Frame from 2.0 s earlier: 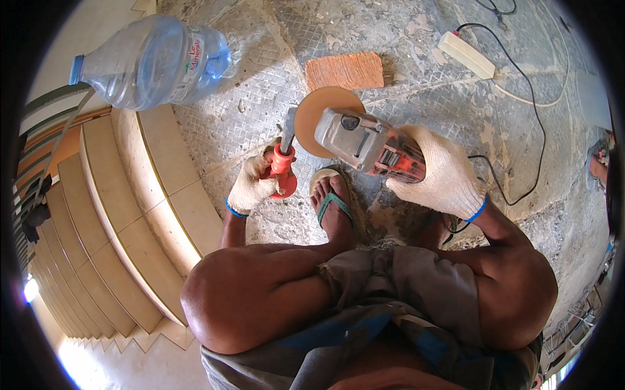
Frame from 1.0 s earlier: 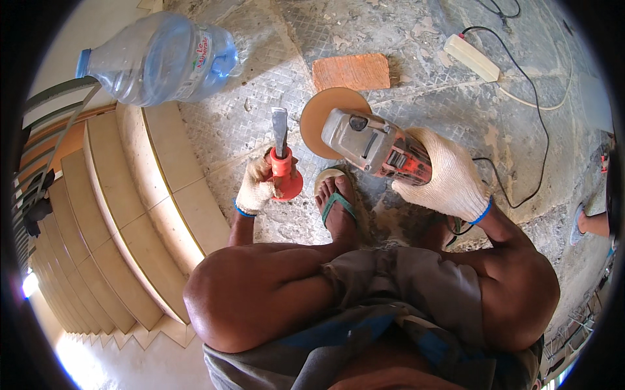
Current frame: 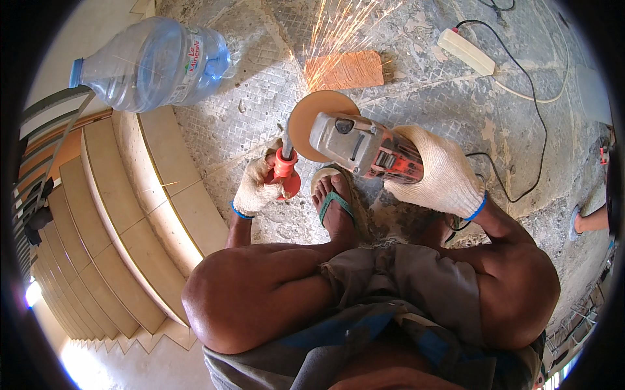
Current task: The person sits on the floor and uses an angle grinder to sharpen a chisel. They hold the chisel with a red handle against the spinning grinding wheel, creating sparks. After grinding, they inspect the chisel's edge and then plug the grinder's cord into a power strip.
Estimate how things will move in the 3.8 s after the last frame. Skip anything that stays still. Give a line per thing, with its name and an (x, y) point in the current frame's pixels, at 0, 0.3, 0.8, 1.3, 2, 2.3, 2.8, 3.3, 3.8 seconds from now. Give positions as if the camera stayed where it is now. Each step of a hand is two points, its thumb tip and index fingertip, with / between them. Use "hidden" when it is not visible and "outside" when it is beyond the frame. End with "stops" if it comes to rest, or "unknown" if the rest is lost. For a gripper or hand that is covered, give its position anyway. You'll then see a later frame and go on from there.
grey and red angle grinder: (357, 145) (362, 144) (353, 147) (356, 148) (375, 122) (374, 122) (371, 129) (370, 129) (356, 142)
chisel with red handle: (286, 160) (280, 159) (280, 161) (282, 162) (271, 177) (269, 176) (259, 171) (261, 168) (278, 157)
left hand: (280, 186)/(289, 164) (279, 185)/(287, 161) (278, 186)/(289, 161) (279, 187)/(292, 164) (256, 211)/(287, 166) (257, 205)/(283, 170) (257, 210)/(274, 171) (275, 192)/(277, 167) (278, 185)/(287, 160)
right hand: (391, 180)/(395, 134) (394, 179)/(399, 133) (387, 179)/(394, 137) (390, 179)/(395, 133) (405, 173)/(411, 120) (403, 174)/(411, 121) (402, 177)/(408, 124) (403, 178)/(409, 123) (392, 178)/(398, 131)

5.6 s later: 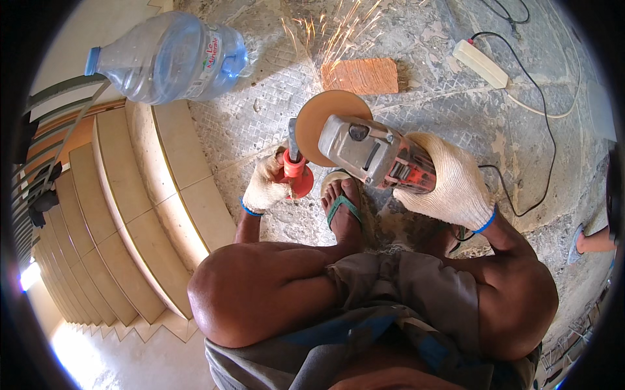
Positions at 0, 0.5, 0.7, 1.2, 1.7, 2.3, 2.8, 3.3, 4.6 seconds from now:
grey and red angle grinder: (365, 151) (366, 145) (370, 143) (363, 148) (362, 145) (363, 145) (361, 144) (363, 144) (368, 132)

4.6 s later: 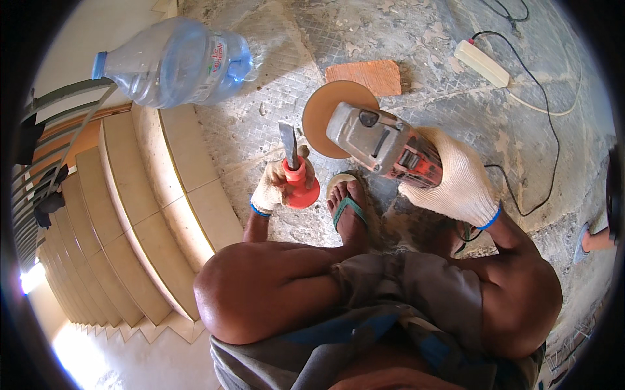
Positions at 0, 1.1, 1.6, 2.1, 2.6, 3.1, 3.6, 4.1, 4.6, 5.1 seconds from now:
grey and red angle grinder: (372, 137) (365, 154) (379, 139) (382, 137) (389, 131) (382, 140) (386, 138) (386, 138) (391, 138) (392, 134)
chisel with red handle: (295, 169) (288, 175) (275, 182) (268, 188) (276, 159) (259, 159) (251, 157) (250, 152) (271, 138) (303, 142)
left hand: (289, 195)/(305, 174) (279, 206)/(300, 180) (280, 210)/(300, 184) (281, 210)/(300, 184) (285, 178)/(277, 152) (270, 166)/(253, 148) (269, 164)/(251, 147) (263, 160)/(243, 144) (274, 151)/(260, 141) (318, 161)/(307, 145)
right hand: (404, 183)/(412, 136) (403, 189)/(412, 140) (411, 183)/(421, 133) (413, 185)/(422, 133) (419, 181)/(427, 129) (412, 187)/(420, 134) (419, 187)/(424, 132) (418, 188)/(423, 134) (420, 185)/(425, 136) (419, 177)/(426, 134)

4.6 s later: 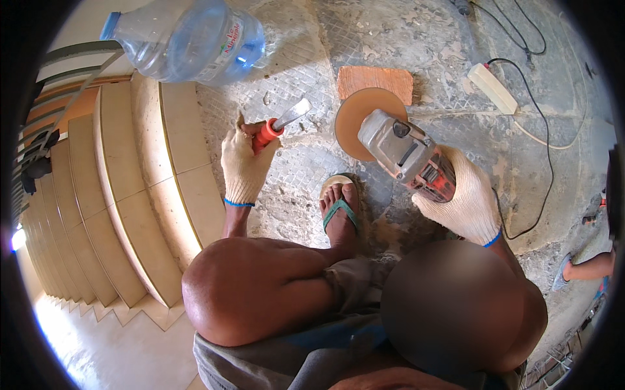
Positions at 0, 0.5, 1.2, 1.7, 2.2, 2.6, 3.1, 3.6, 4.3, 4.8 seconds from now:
grey and red angle grinder: (398, 147) (400, 143) (393, 146) (390, 147) (389, 147) stops
chisel with red handle: (273, 129) (305, 138) (315, 141) (318, 146) stops
left hand: (274, 143)/(262, 130) (319, 159)/(308, 142) (322, 173)/(315, 145) (324, 172)/(316, 141) (326, 172)/(315, 138) (324, 172)/(313, 138) (325, 172)/(313, 139) (324, 175)/(316, 146) (326, 174)/(313, 141) (326, 172)/(313, 140)
right hand: (420, 197)/(432, 151) (420, 190)/(433, 148) (414, 191)/(429, 149) (413, 191)/(429, 149) (413, 191)/(429, 146) (413, 186)/(428, 145) stops

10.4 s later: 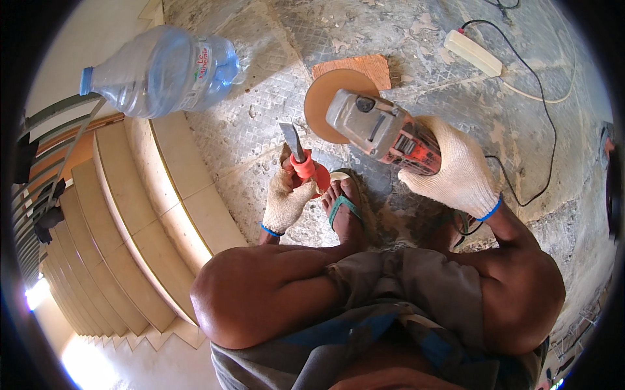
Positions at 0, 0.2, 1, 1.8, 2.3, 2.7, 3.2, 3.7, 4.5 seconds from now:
grey and red angle grinder: (373, 126) (376, 122) (376, 128) (372, 140) (366, 139) (365, 139) (366, 140) (362, 144) (363, 144)
left hand: (312, 183)/(306, 153) (309, 183)/(302, 152) (310, 182)/(298, 154) (310, 176)/(295, 150) (311, 173)/(291, 146) stops
right hand: (406, 170)/(412, 124) (412, 171)/(417, 121) (412, 177)/(417, 123) (406, 184)/(412, 136) (400, 182)/(407, 133) stops

